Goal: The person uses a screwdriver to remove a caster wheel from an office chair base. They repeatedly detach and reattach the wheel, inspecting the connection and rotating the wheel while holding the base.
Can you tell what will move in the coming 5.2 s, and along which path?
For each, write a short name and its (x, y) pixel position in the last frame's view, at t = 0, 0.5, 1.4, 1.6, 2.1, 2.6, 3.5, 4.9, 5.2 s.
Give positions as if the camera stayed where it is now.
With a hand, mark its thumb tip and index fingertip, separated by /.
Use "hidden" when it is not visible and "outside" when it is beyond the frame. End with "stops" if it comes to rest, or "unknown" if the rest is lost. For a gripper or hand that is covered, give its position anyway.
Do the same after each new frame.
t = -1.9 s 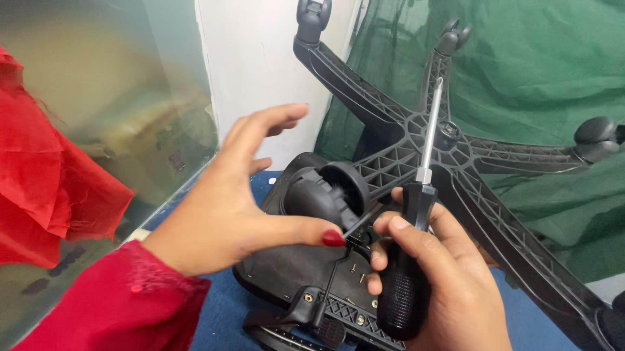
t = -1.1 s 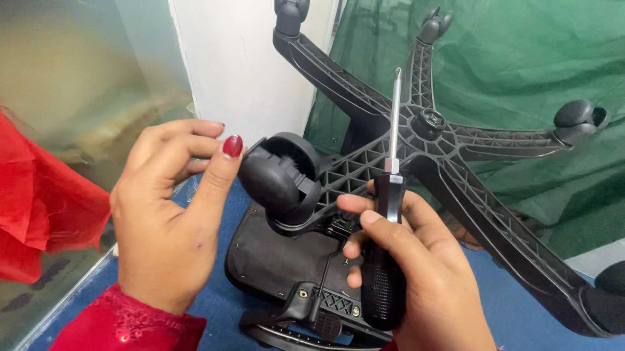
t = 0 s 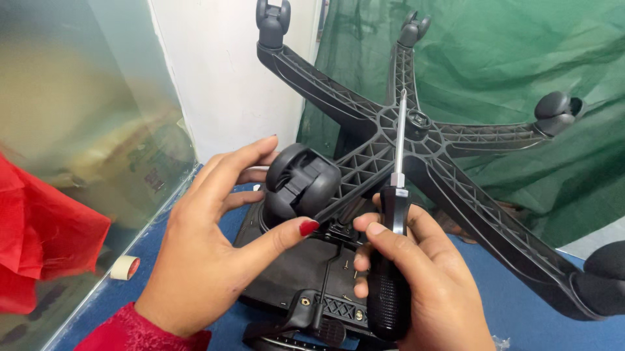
black-handled screwdriver: (394, 211) (368, 201) (379, 198) (387, 200) (374, 196) (332, 190) (340, 192) (476, 218) (566, 282)
black five-legged office chair base: (410, 135) (410, 135) (410, 135) (410, 135) (410, 135) (393, 139) (385, 141) (409, 115) (420, 126)
black twin caster wheel: (301, 182) (290, 177) (305, 216) (303, 199) (270, 182) (271, 213) (280, 213) (339, 184) (455, 261)
left hand: (307, 226)/(275, 140) (318, 221)/(259, 135) (276, 231)/(245, 186) (323, 229)/(248, 126) (319, 200)/(243, 136) (182, 220)/(213, 199) (268, 291)/(253, 275) (266, 311)/(263, 274) (261, 297)/(265, 274)
right hand: (380, 228)/(375, 203) (337, 232)/(343, 202) (372, 203)/(356, 192) (380, 208)/(365, 194) (358, 209)/(349, 190) (260, 256)/(317, 177) (303, 224)/(314, 182) (448, 277)/(441, 204) (526, 342)/(524, 265)

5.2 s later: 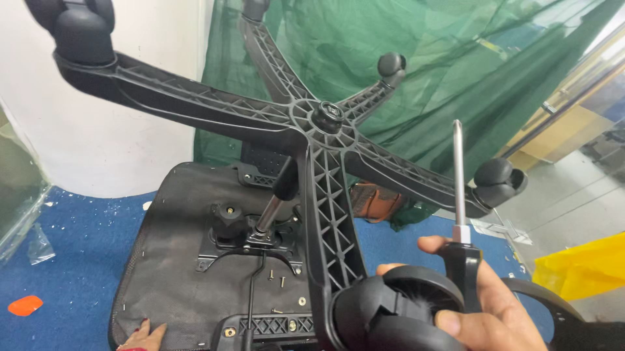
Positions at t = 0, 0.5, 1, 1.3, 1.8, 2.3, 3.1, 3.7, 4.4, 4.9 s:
black-handled screwdriver: (461, 255) (533, 270) (513, 245) (408, 268) (418, 235) (343, 247) (328, 248) (335, 245) (341, 253) (331, 254)
black five-legged office chair base: (322, 127) (312, 127) (315, 136) (315, 137) (310, 137) (295, 137) stops
black twin caster wheel: (410, 312) (471, 318) (510, 274) stops
black twin caster wheel: (76, 21) (76, 21) (43, 106) (58, 125) (102, 235) (215, 305) (142, 270) (210, 320) (202, 258) (154, 318)
left hand: (173, 344)/(173, 314) (136, 253)/(123, 253) outside/(106, 76) outside/(97, 90) (53, 186)/(138, 164) (292, 338)/(197, 202) (259, 247)/(124, 147) (210, 302)/(181, 242) (243, 242)/(211, 184) (125, 258)/(107, 229)
right hand: (444, 320)/(428, 246) (493, 318)/(499, 270) (474, 294)/(469, 239) (391, 305)/(392, 267) (399, 256)/(401, 237) (326, 286)/(319, 237) (310, 285)/(303, 239) (320, 283)/(312, 239) (330, 281)/(317, 241) (319, 286)/(307, 245)

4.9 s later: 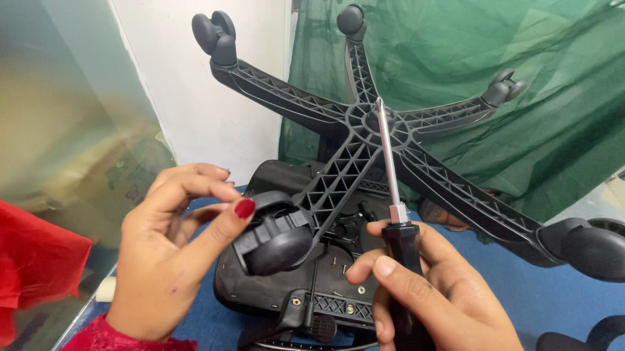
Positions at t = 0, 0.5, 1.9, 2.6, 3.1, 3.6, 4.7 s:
black-handled screwdriver: (401, 240) (420, 227) (373, 226) (415, 225) (410, 230) (425, 225) (427, 225)
black twin caster wheel: (270, 234) (326, 226) (278, 221) (298, 211) (293, 222) (320, 249) (319, 236)
left hand: (244, 213)/(234, 192) (376, 266)/(343, 180) (227, 193)/(271, 178) (344, 255)/(305, 164) (269, 185)/(286, 169) (283, 260)/(273, 242) (302, 255)/(264, 191)
right hand: (387, 265)/(379, 230) (405, 245)/(398, 217) (343, 254)/(337, 219) (384, 250)/(383, 228) (386, 254)/(380, 225) (402, 244)/(395, 217) (402, 248)/(400, 222)

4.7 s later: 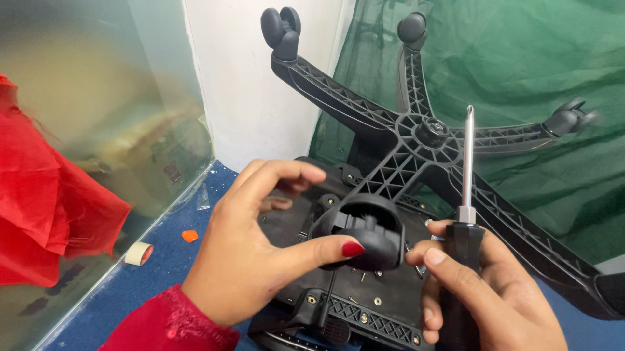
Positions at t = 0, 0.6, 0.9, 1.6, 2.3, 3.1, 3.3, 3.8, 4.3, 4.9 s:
black-handled screwdriver: (466, 240) (415, 243) (404, 252) (424, 261) (444, 261) (428, 266) (426, 263) (447, 224) (416, 180) (269, 141)
black twin caster wheel: (365, 232) (322, 206) (346, 240) (350, 193) (371, 228) (334, 241) (378, 227) (373, 222) (359, 240) (338, 214)
left hand: (347, 248)/(316, 181) (363, 205)/(335, 159) (302, 219)/(313, 203) (415, 206)/(351, 149) (363, 249)/(337, 231) (313, 199)/(314, 191) (363, 236)/(348, 201) (437, 245)/(414, 208) (419, 287)/(390, 221) (294, 196)/(303, 188)
right hand: (437, 259)/(436, 233) (391, 272)/(394, 231) (383, 285)/(382, 255) (405, 287)/(407, 247) (426, 283)/(425, 242) (406, 291)/(410, 251) (416, 272)/(401, 249) (442, 231)/(416, 213) (413, 191)/(405, 166) (346, 242)/(359, 183)

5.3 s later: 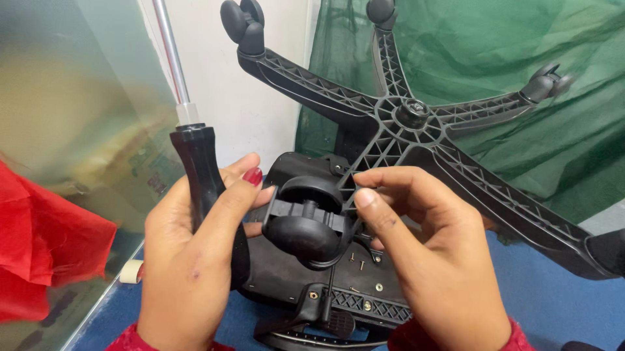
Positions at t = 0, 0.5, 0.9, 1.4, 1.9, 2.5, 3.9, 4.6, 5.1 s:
black-handled screwdriver: (194, 148) (206, 157) (220, 171) (210, 171) (214, 176) (219, 174) (214, 178) (220, 174) (232, 163)
black twin caster wheel: (305, 218) (330, 246) (328, 220) (303, 244) (299, 225) (330, 221) (330, 248) (324, 259) (289, 214)
left hand: (242, 182)/(251, 162) (256, 190)/(261, 189) (255, 190)/(271, 196) (243, 186)/(262, 188) (246, 198)/(267, 196) (252, 193)/(270, 186) (246, 191)/(264, 188) (253, 186)/(272, 185) (255, 183)/(273, 187)
right hand: (362, 202)/(363, 181) (339, 257)/(349, 203) (349, 189)/(352, 172) (300, 265)/(319, 242) (300, 198)/(305, 181) (380, 201)/(374, 195) (370, 256)/(367, 245) (349, 293)/(354, 272) (261, 253)/(284, 203)

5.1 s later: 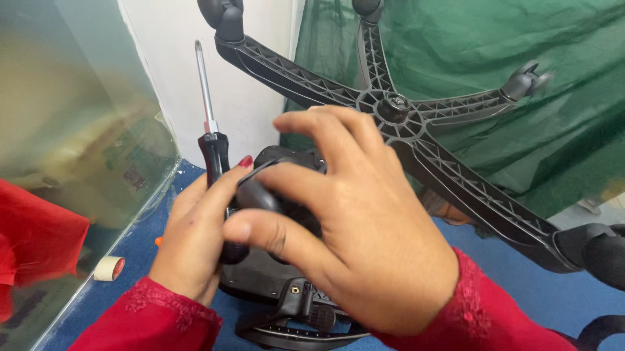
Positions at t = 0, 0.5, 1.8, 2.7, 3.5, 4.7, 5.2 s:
black-handled screwdriver: (214, 151) (213, 153) (212, 160) (216, 166) (212, 162) (218, 164) (216, 166)
black twin caster wheel: (269, 195) (300, 205) (270, 222) (308, 237) (305, 232) (270, 213) (308, 202)
right hand: (241, 236)/(266, 187) (342, 204)/(345, 189) (263, 288)/(275, 256) (340, 243)/(338, 250) (334, 233)/(335, 231) (254, 206)/(266, 182) (358, 180)/(342, 181)

